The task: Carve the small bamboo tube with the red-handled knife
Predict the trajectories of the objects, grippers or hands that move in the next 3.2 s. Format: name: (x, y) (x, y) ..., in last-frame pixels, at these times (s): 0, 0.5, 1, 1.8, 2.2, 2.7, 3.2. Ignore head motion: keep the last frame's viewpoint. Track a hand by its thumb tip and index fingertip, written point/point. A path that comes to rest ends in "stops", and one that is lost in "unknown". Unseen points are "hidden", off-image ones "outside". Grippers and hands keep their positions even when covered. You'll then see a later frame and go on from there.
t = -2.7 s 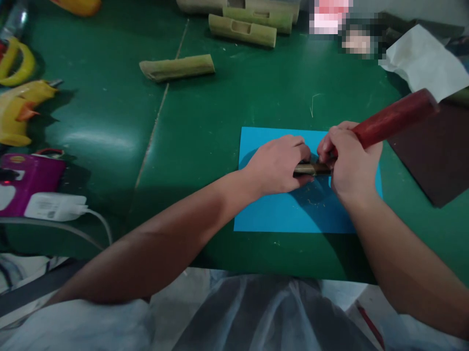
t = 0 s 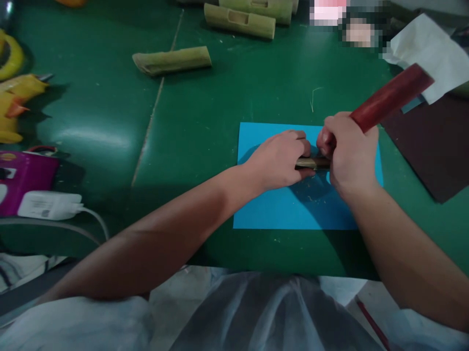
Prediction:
red-handled knife: (374, 111) (367, 110) (374, 109) (384, 132) (382, 129) (367, 118) (379, 120)
small thin bamboo tube: (314, 163) (313, 164) (313, 162) (314, 172) stops
right hand: (320, 119)/(333, 143) (312, 118)/(325, 140) (318, 115)/(331, 140) (322, 127)/(333, 152) (320, 129)/(331, 151) (313, 131)/(330, 147) (323, 134)/(329, 148)

